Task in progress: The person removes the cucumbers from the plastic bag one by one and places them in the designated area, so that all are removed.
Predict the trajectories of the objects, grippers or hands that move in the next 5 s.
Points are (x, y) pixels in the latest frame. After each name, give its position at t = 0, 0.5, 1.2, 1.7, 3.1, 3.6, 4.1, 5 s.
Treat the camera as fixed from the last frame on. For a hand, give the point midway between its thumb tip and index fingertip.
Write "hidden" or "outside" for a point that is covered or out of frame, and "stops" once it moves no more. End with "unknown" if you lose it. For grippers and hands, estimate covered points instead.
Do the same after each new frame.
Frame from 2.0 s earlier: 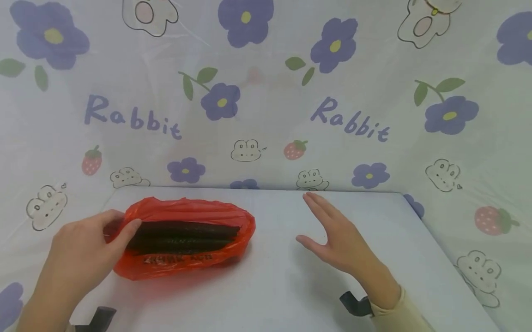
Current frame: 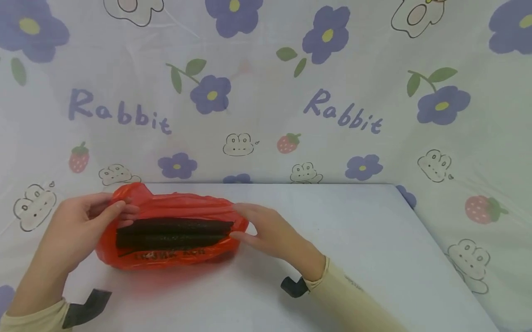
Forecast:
right hand: (237, 217) (222, 218) (218, 221) (218, 227) (212, 224) (215, 219) (216, 213) (228, 208)

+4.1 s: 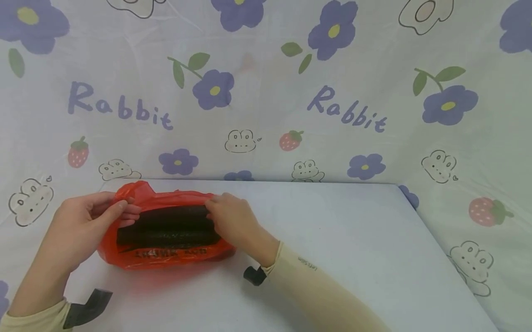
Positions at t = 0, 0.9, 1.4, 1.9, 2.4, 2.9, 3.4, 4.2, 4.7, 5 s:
dark green cucumber: (177, 213) (178, 212) (184, 209) (194, 204) (207, 201) (223, 196) (240, 190) (275, 183) (288, 185) (295, 188)
right hand: (219, 210) (231, 205) (240, 202) (250, 198) (261, 195) (271, 192) (285, 188) (314, 184) (324, 185) (328, 187)

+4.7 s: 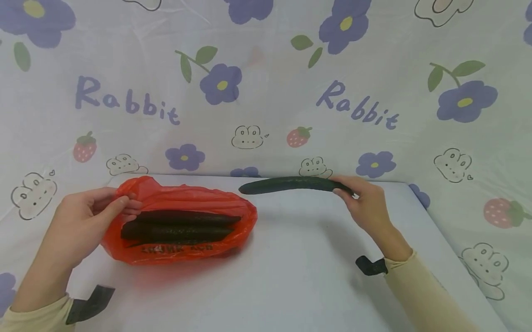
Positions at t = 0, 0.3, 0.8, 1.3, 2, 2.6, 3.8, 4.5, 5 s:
dark green cucumber: (296, 183) (302, 185) (303, 194) (303, 199) (302, 204) stops
right hand: (332, 183) (336, 185) (333, 192) (333, 196) (332, 202) (331, 205) (329, 199) (315, 193) (308, 192)

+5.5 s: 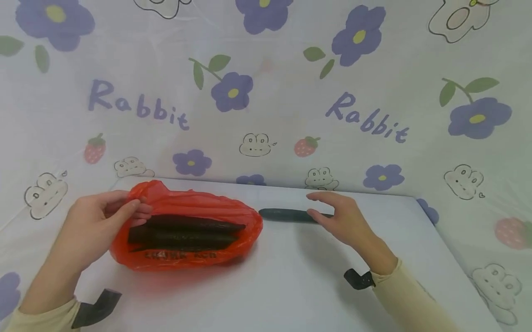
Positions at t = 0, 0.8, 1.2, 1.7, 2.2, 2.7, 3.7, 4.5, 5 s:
right hand: (308, 202) (297, 202) (290, 202) (279, 203) (268, 205) (259, 209) (235, 218) (228, 217) (227, 220)

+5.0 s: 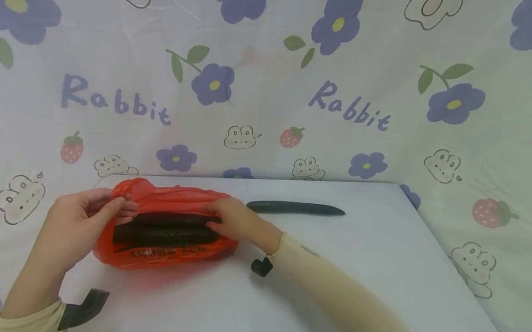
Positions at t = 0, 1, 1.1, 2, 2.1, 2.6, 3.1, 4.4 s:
dark green cucumber: (175, 219) (176, 218) (176, 218) (175, 208) (175, 207) (175, 202) (183, 205) (226, 202)
right hand: (214, 214) (214, 216) (215, 216) (213, 207) (213, 205) (217, 200) (228, 199) (269, 198)

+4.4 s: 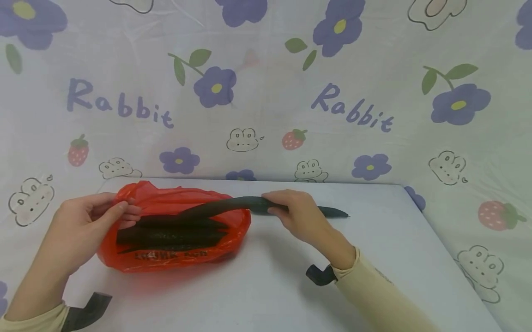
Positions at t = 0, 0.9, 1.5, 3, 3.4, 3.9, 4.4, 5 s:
dark green cucumber: (227, 205) (264, 204) (283, 203) (302, 217) (301, 222) stops
right hand: (271, 200) (299, 202) (317, 201) (328, 214) (329, 216) (329, 222) (328, 221) (322, 216)

